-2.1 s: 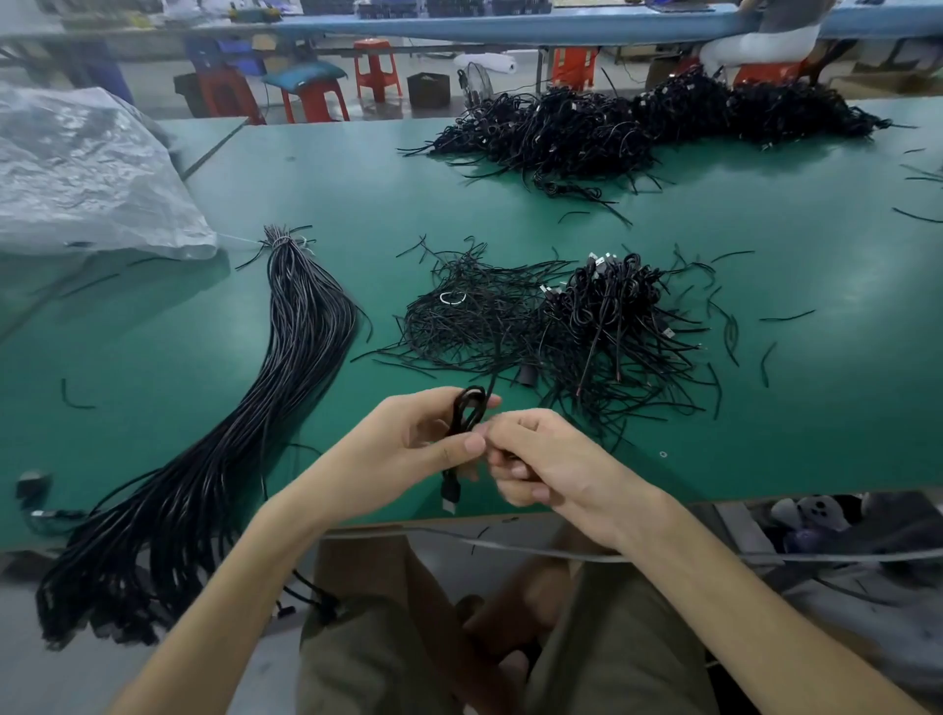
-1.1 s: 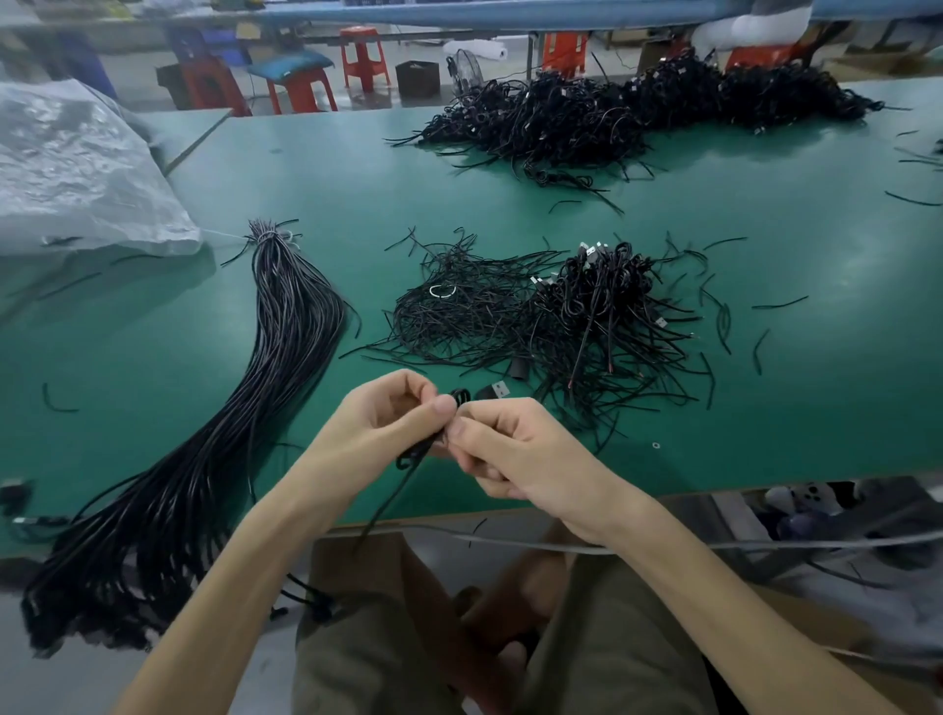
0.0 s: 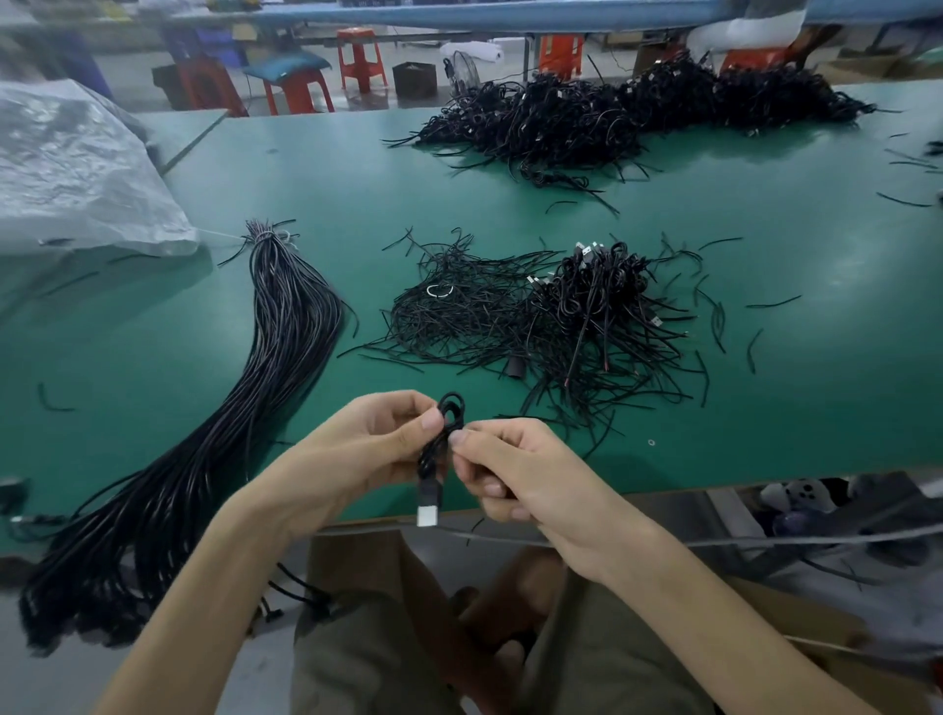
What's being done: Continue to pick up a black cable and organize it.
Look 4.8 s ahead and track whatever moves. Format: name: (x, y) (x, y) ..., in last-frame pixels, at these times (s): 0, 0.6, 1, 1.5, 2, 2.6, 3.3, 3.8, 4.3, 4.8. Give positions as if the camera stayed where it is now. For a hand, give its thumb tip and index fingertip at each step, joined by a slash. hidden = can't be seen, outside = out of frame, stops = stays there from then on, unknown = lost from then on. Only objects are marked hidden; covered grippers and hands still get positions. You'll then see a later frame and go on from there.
black USB cable: (439, 442) (450, 450) (438, 459) (453, 389) (465, 376) (592, 275) (599, 273) (599, 273) (599, 273) hidden
black USB cable: hidden hidden hidden hidden hidden hidden hidden (378, 385) (393, 397) (393, 373)
long bundle of straight black cables: (233, 425) (233, 425) (233, 425) (233, 425) (233, 425) (233, 425) (229, 420) (233, 423) (246, 422) (251, 414)
left hand: (448, 417)/(449, 434) (455, 458)/(464, 443) (446, 456)/(462, 454) (465, 403)/(462, 395) (469, 375)/(457, 358) (288, 385)/(260, 373) (266, 370)/(263, 384) (335, 431)/(358, 412) (342, 432)/(321, 475) (325, 426)/(294, 470)
right hand: (452, 438)/(470, 485) (463, 443)/(470, 497) (450, 458)/(451, 520) (471, 399)/(477, 425) (473, 359)/(476, 375) (560, 277)/(620, 239) (499, 368)/(496, 333) (402, 446)/(382, 377) (429, 376)/(434, 393) (448, 339)/(442, 364)

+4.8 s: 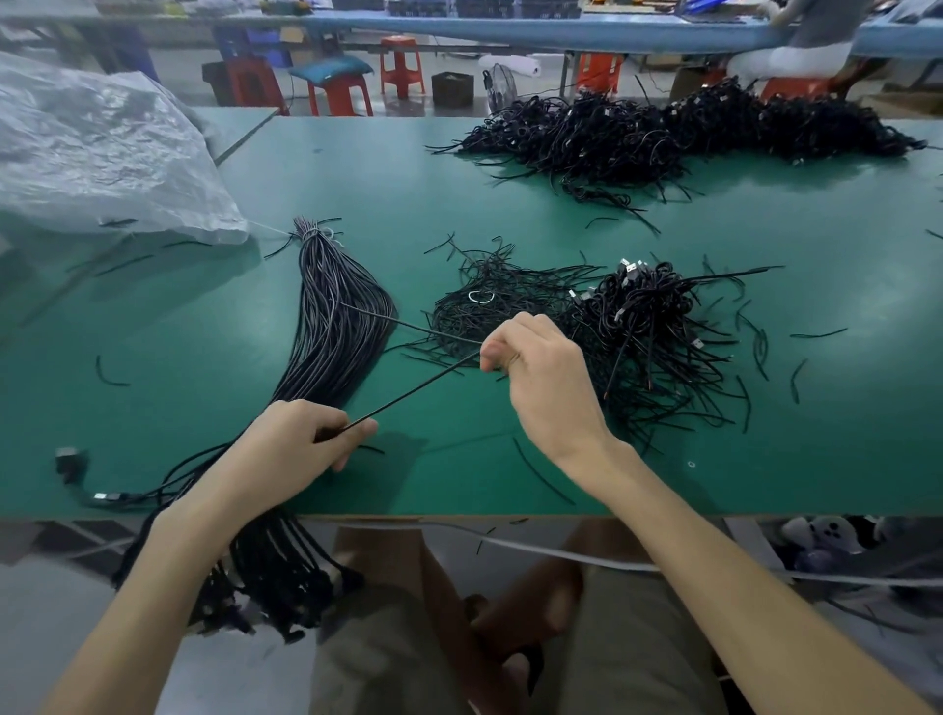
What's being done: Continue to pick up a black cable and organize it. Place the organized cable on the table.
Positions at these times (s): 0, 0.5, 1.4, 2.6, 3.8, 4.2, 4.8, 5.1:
black USB cable: (442, 373) (423, 353) (457, 368) (488, 395) (563, 395) (491, 386) (484, 387) (507, 409)
long bundle of straight black cables: (302, 401) (314, 408) (337, 396) (314, 395) (326, 398) stops
left hand: (372, 419)/(338, 459) (390, 344)/(348, 414) (437, 405)/(392, 448) (359, 315)/(371, 319) (520, 431)/(566, 515) (463, 345)/(538, 355) (463, 338)/(525, 353) (526, 396)/(511, 476)
right hand: (499, 344)/(491, 367) (456, 379)/(458, 401) (498, 329)/(496, 375) (567, 448)/(574, 474) (603, 336)/(597, 383) (538, 366)/(543, 420) (513, 345)/(521, 414) (546, 333)/(577, 399)

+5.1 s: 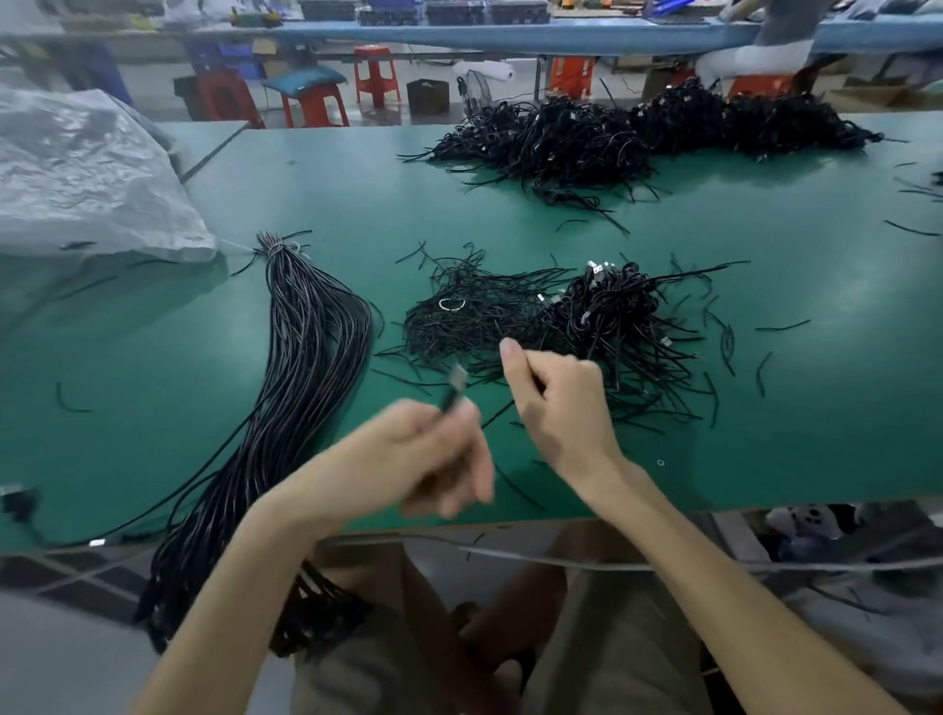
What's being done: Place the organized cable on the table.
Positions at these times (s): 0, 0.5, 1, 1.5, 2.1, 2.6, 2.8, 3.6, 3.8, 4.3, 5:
black USB cable: (469, 420) (420, 404) (451, 429) (464, 413) (457, 416) (444, 429) (427, 406) (388, 347) (391, 346) (397, 350) (404, 352)
black twist tie: hidden hidden hidden hidden hidden hidden hidden hidden (470, 334) (439, 324) (414, 361)
left hand: (484, 406)/(473, 487) (404, 334)/(429, 353) (472, 375)/(478, 427) (463, 429)/(474, 433) (464, 425)/(468, 412) (448, 422)/(429, 436) (438, 403)/(423, 438) (382, 357)/(393, 386) (385, 359)/(395, 386) (389, 358)/(395, 389) (397, 355)/(411, 388)
right hand: (507, 341)/(539, 405) (448, 413)/(466, 454) (442, 456)/(446, 410) (446, 449)/(454, 414) (447, 449)/(458, 436) (493, 433)/(458, 430) (477, 413)/(443, 407) (466, 333)/(474, 336) (476, 324)/(475, 331) (453, 321)/(453, 318) (428, 363)/(430, 362)

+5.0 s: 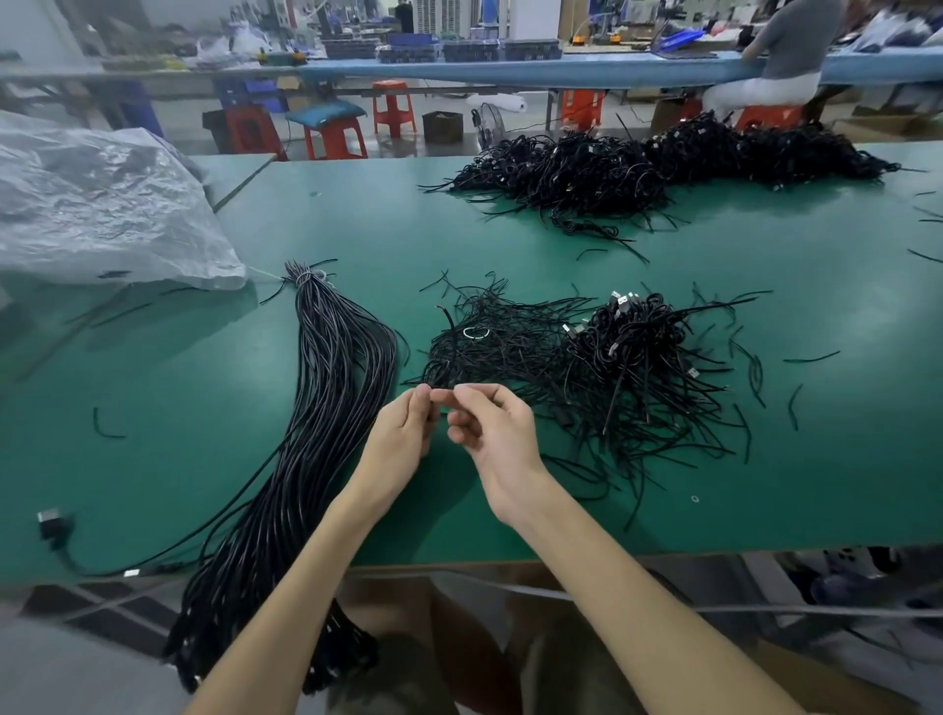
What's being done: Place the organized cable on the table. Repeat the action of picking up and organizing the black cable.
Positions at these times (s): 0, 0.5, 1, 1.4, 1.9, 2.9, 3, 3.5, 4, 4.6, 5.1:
black USB cable: (433, 383) (433, 397) (437, 409) (440, 414) (438, 420) (452, 399) (448, 400) (467, 374) (488, 387) (488, 395) (484, 408)
black twist tie: (443, 392) (440, 411) (428, 419) hidden hidden hidden hidden hidden hidden hidden hidden
left hand: (425, 385)/(439, 418) (424, 385)/(429, 428) (432, 398)/(433, 428) (425, 398)/(423, 443) (421, 400)/(410, 436) (435, 385)/(448, 407) (428, 380)/(448, 391) (464, 381)/(477, 352) (476, 371)/(460, 426) (494, 382)/(506, 385) (488, 386)/(481, 418)
right hand: (457, 395)/(459, 393) (449, 409)/(450, 415) (424, 418)/(421, 397) (423, 424)/(436, 415) (420, 421)/(429, 433) (457, 405)/(457, 441) (458, 406)/(456, 441) (467, 389)/(472, 421) (487, 408)/(500, 431) (494, 396)/(507, 436) (497, 405)/(511, 427)

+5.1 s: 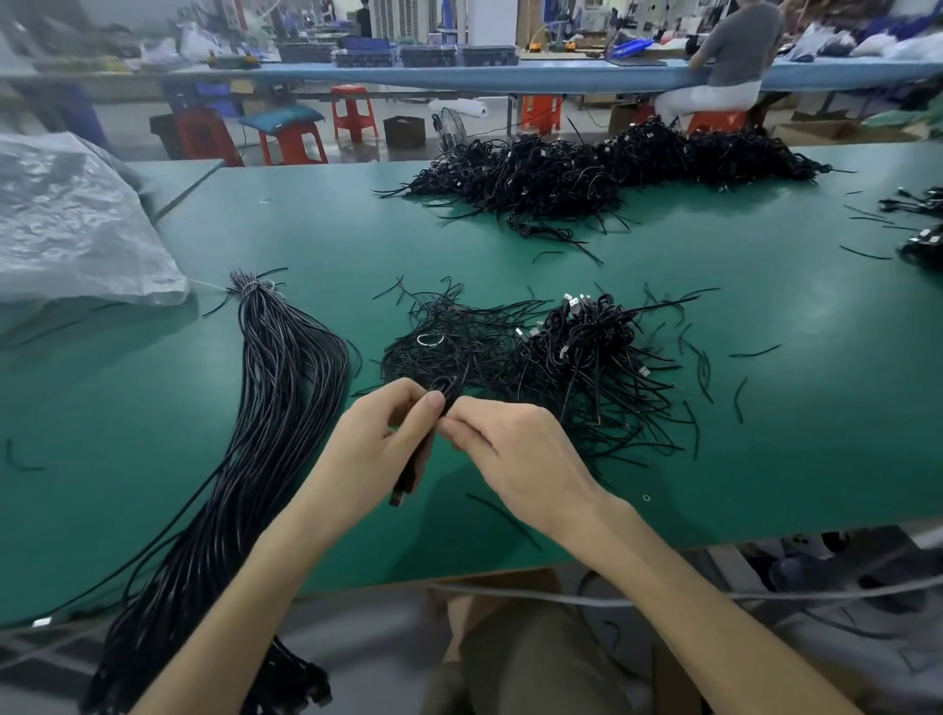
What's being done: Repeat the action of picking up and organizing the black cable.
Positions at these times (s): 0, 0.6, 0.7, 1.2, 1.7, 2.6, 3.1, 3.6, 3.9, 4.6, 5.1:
black USB cable: (432, 420) (446, 417) (459, 398) (580, 334) (601, 330) hidden hidden hidden hidden hidden hidden
black USB cable: hidden hidden hidden hidden hidden (482, 390) (462, 423) (419, 442) (441, 478) (427, 462) (421, 420)
left hand: (435, 397)/(429, 431) (449, 403)/(445, 439) (415, 383)/(420, 409) (300, 430)/(273, 433) (300, 421)/(271, 445) (414, 418)/(421, 456) (452, 413)/(448, 422) (359, 369)/(388, 391) (417, 420)/(403, 488) (395, 361)/(388, 414) (403, 375)/(456, 370)
right hand: (444, 417)/(460, 439) (463, 430)/(455, 405) (475, 408)/(478, 389) (569, 360)/(597, 303) (594, 359)/(633, 310) (591, 378)/(540, 353) (468, 415)/(466, 424) (437, 463)/(435, 493) (445, 437)/(510, 478) (481, 406)/(520, 461) (430, 414)/(424, 433)

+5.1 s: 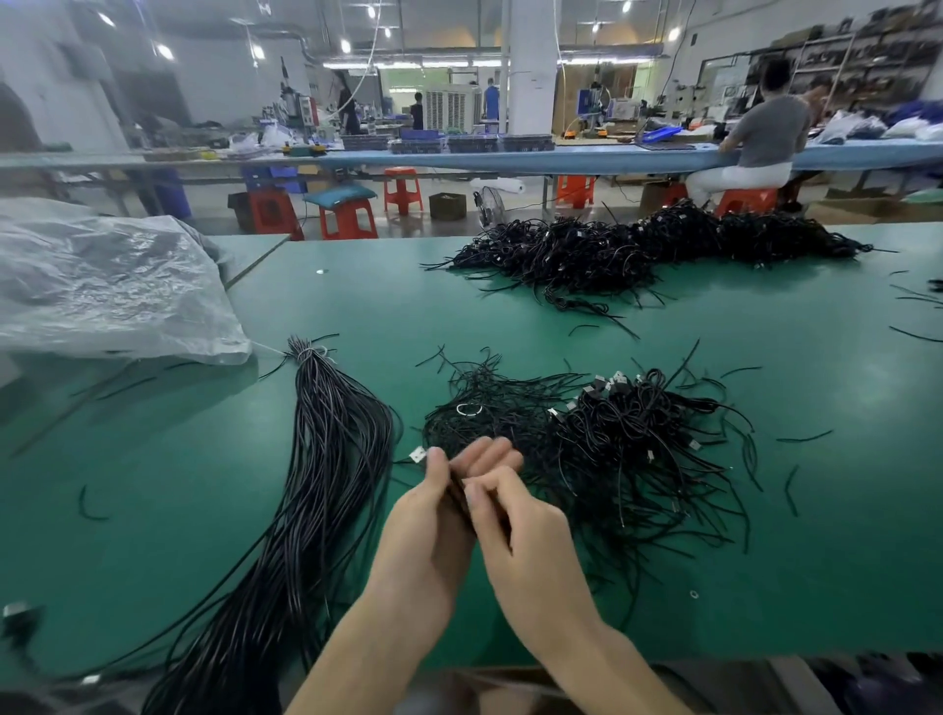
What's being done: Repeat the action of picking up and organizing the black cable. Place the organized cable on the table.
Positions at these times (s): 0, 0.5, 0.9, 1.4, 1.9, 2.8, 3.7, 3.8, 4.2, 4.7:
black USB cable: (458, 494) (487, 523) (451, 487) (462, 502) (473, 501) (474, 506) (405, 462) (407, 461) (423, 472) (437, 485)
black twist tie: hidden hidden hidden hidden hidden hidden hidden (517, 454) (532, 436) (442, 496)
left hand: (443, 448)/(493, 444) (504, 532)/(483, 590) (431, 439)/(475, 434) (466, 461)/(487, 495) (468, 498)/(462, 501) (463, 501)/(446, 530) (397, 470)/(416, 502) (398, 469)/(419, 501) (417, 474)/(430, 507) (426, 470)/(431, 516)
right hand: (469, 490)/(462, 508) (516, 455)/(563, 504) (470, 500)/(479, 551) (461, 527)/(463, 501) (467, 524)/(481, 471) (485, 507)/(488, 468) (496, 467)/(502, 465) (512, 450)/(519, 454) (531, 432)/(534, 444) (446, 487)/(449, 506)

